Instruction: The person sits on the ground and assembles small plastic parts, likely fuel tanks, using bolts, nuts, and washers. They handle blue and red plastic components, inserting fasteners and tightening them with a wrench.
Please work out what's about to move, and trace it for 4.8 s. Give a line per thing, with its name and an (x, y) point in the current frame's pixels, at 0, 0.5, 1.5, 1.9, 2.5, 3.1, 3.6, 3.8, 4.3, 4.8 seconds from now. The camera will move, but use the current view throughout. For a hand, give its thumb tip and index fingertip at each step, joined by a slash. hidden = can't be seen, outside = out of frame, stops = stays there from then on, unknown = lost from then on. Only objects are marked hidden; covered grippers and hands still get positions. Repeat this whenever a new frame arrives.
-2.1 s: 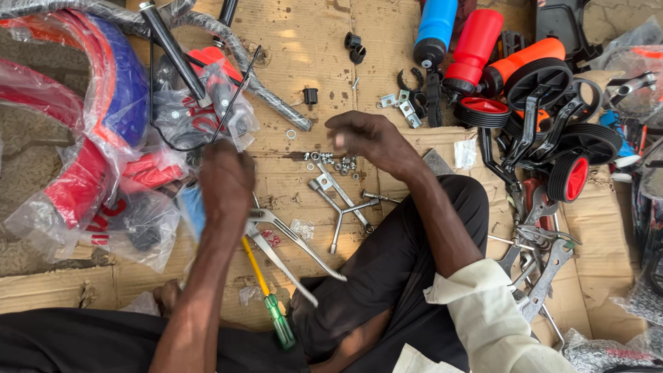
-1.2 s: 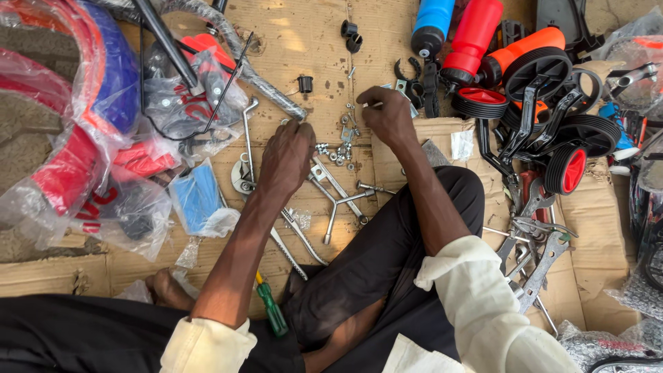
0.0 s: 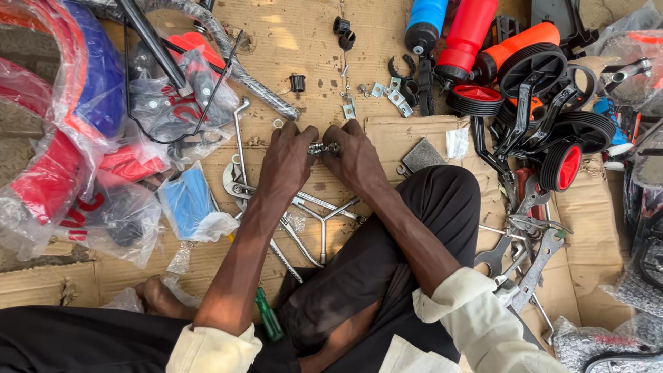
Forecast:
pile of small nuts and bolts: (323, 149) (325, 144) (325, 152) (345, 101) (354, 92) (363, 84) stops
pair of black plastic clamps: (344, 33) (344, 33) (344, 33) (344, 33) (344, 33) (345, 16) hidden hidden hidden (380, 103)
left hand: (312, 157)/(313, 138) (312, 150)/(316, 140) (312, 150)/(312, 138) (317, 150)/(316, 130) (311, 149)/(316, 149) (305, 152)/(307, 160) (319, 125)/(320, 121) (352, 92)/(351, 81) (385, 87)/(356, 57) (310, 93)/(320, 69)
right hand: (325, 155)/(329, 142) (337, 141)/(342, 137) (327, 157)/(327, 141) (355, 105)/(355, 95) (346, 94)/(341, 94) (350, 20)/outside (403, 39)/(404, 30) (408, 61)/(412, 51) (399, 59)/(401, 51) (354, 111)/(350, 97)

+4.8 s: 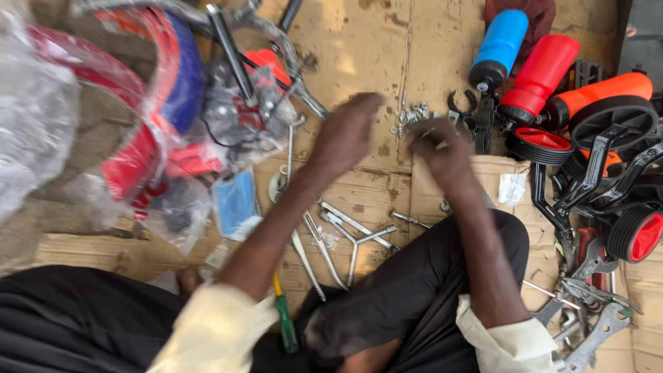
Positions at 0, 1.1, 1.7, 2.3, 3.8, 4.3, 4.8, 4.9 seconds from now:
pair of black plastic clamps: (435, 140) (388, 172) stops
plastic-wrapped handlebar with black stem: (218, 23) (265, 24) outside outside outside stops
black wire mudguard stay: hidden outside outside outside outside (351, 26) (335, 88) (335, 88)
left hand: (368, 121)/(381, 101) (202, 109)/(182, 103) (204, 101)/(201, 119) (194, 78)/(179, 62) unknown
right hand: (408, 144)/(406, 131) outside outside (390, 72)/(405, 77) outside outside (391, 57)/(367, 64) outside

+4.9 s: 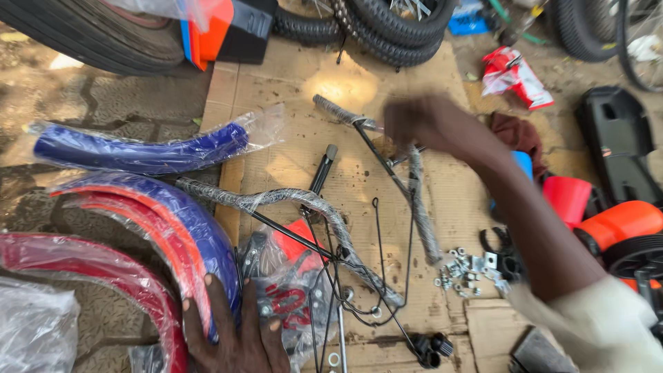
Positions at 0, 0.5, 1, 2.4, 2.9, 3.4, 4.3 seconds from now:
black wire mudguard stay: (341, 50) hidden hidden hidden (363, 43) (345, 56) hidden
black basket with blue rim: (186, 41) (186, 41) (186, 41) (186, 41) (186, 41) (186, 41) (167, 54)
black basket with orange rim: (230, 31) (230, 31) (230, 31) (230, 31) (230, 31) (230, 31) (187, 55)
large clear plastic bag: (161, 7) hidden hidden hidden hidden hidden (135, 29)
left hand: (269, 320)/(247, 289) (255, 314)/(228, 284) (264, 319)/(241, 287) (271, 315)/(256, 285) (253, 314)/(237, 290) (258, 309)/(233, 287) (264, 301)/(236, 277)
right hand: (403, 130)/(395, 135) (402, 72)/(412, 69) (410, 70)/(419, 70) (380, 42)/(382, 40) (368, 39)/(376, 48) (476, 50)/(472, 54) (212, 41)/(214, 34)

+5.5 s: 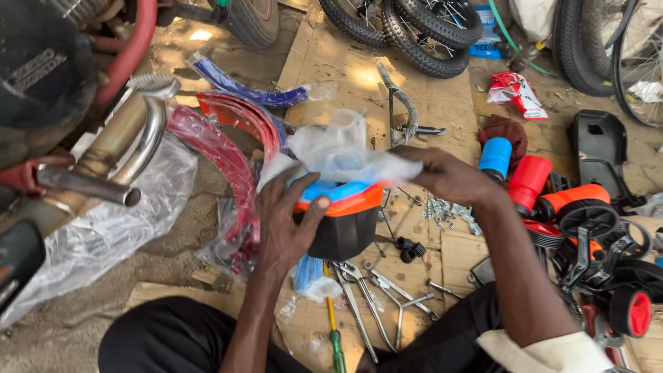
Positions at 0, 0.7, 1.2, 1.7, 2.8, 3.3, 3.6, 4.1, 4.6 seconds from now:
black basket with blue rim: (331, 193) (337, 176) (275, 174) (233, 188) (260, 233) (257, 224) (264, 220) (268, 192) (306, 201)
black basket with orange rim: (340, 220) (355, 218) (357, 188) (420, 139) (374, 182) stops
large clear plastic bag: (340, 153) (329, 105) stops
crumpled clear plastic bag: hidden hidden (312, 181) (262, 180) (394, 257) (295, 353) (256, 311) (240, 311) (268, 318)
left hand: (329, 201)/(312, 172) (347, 196)/(338, 178) (261, 181)/(252, 178) (189, 201)/(182, 187) (186, 199)/(205, 205) (183, 200)/(208, 210) (186, 198)/(211, 209) (181, 202)/(210, 191) (245, 194)/(251, 189)
right hand: (403, 180)/(387, 153) (354, 191)/(350, 201) (393, 196)/(394, 185) (483, 172)/(485, 173) (443, 197)/(430, 186) (312, 343)/(303, 316) (278, 331)/(272, 294) (263, 348)/(249, 344) (279, 324)/(267, 306)

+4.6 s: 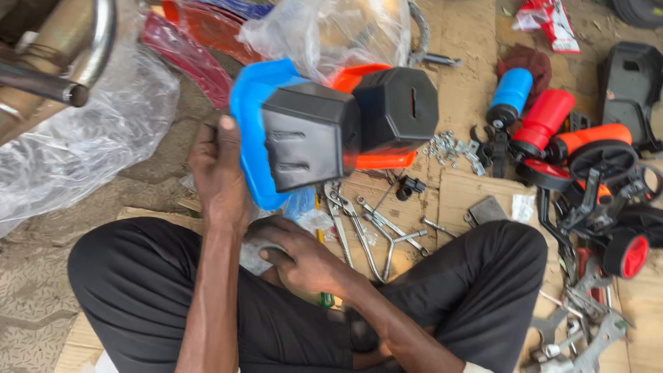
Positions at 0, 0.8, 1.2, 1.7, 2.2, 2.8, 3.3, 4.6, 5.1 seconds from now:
black basket with blue rim: (295, 133) (208, 122) (276, 156) (232, 136) (159, 112) (193, 123) (255, 115) (277, 136) (277, 136)
black basket with orange rim: (388, 112) (392, 80) (401, 44) (425, 58) stops
crumpled clear plastic bag: (255, 254) (235, 243) stops
small clear hardware bag: hidden hidden hidden hidden (349, 149) (308, 144) (366, 128) (400, 189) (400, 190)
metal basket brackets and bolts: hidden hidden hidden hidden hidden hidden (362, 137) (401, 199) (397, 203)
left hand: (227, 121)/(235, 116) (194, 140)/(180, 119) (265, 164)/(256, 145) (209, 141)/(210, 116) (94, 154)/(112, 115) (160, 132)/(142, 107) (247, 126)/(198, 102) (382, 230)/(397, 217) (375, 190)/(378, 182)
right hand: (265, 260)/(254, 242) (398, 89)/(456, 63) (417, 63)/(455, 17) (480, 146)/(479, 142) (375, 153)/(372, 143) (324, 139)/(323, 137) (420, 122)/(404, 127) (417, 166)/(409, 163) (429, 155)/(422, 149)

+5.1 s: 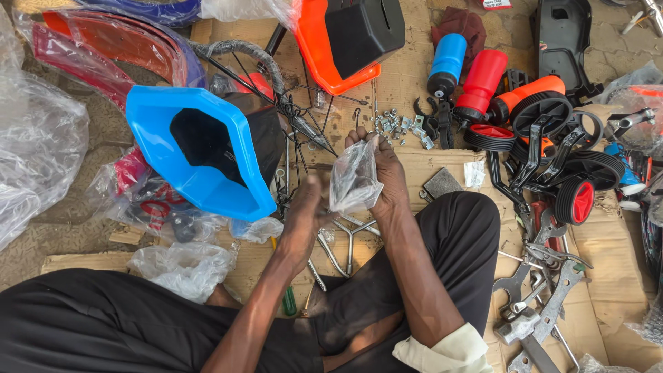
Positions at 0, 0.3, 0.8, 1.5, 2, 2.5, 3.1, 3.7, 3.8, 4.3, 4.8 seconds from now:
black basket with blue rim: (205, 148) (205, 148) (205, 148) (205, 148) (205, 148) (126, 130) (115, 167) (92, 168) (88, 167) (101, 159) (155, 135)
small clear hardware bag: (354, 178) (343, 177) (327, 182) (339, 175) (328, 196) (207, 271) hidden hidden hidden hidden hidden
metal basket brackets and bolts: (352, 192) (342, 186) (323, 186) (325, 185) (326, 184) (326, 184) (326, 184) (326, 184) (326, 184) (326, 184) hidden
small clear hardware bag: hidden hidden hidden hidden hidden (237, 168) (237, 168) (237, 168) (219, 174) (259, 157) (284, 135)
left hand: (324, 184)/(330, 174) (331, 194)/(327, 173) (303, 181)/(310, 173) (303, 180)/(304, 170) (305, 184)/(300, 169) (114, 154)/(99, 147) (50, 175)/(38, 156) (16, 170)/(17, 159) (15, 172)/(17, 159) (36, 165)/(23, 152) (112, 124)/(86, 121)
right hand: (375, 138)/(367, 133) (381, 147)/(363, 144) (359, 160)/(353, 157) (370, 153)/(374, 136) (326, 204)/(325, 192) (230, 294)/(220, 284) (235, 299)/(216, 299) (239, 190)/(226, 185) (237, 191)/(230, 186) (300, 144)/(299, 136) (316, 155)/(314, 149)

